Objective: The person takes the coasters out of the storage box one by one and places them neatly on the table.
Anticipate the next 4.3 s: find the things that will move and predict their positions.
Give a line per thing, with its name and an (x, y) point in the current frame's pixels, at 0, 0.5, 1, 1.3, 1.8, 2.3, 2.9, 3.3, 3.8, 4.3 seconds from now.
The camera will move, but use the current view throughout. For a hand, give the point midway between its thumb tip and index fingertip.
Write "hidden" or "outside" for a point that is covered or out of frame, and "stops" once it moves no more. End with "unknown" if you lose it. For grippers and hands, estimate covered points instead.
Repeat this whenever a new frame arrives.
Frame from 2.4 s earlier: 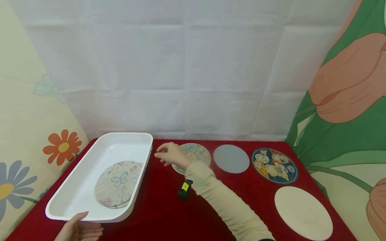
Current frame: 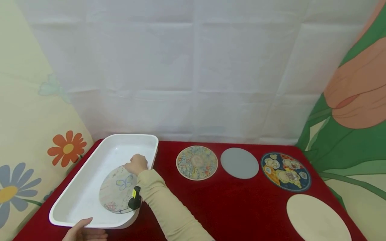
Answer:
pale round coaster with blue butterfly: (122, 188) (121, 188) (121, 187) (122, 187) (122, 186) (121, 185) (118, 184) (116, 184) stops
right hand: (127, 165) (129, 168) (131, 173) (132, 171) (131, 169) (128, 167) (120, 161) (117, 161) (114, 162) (112, 161)

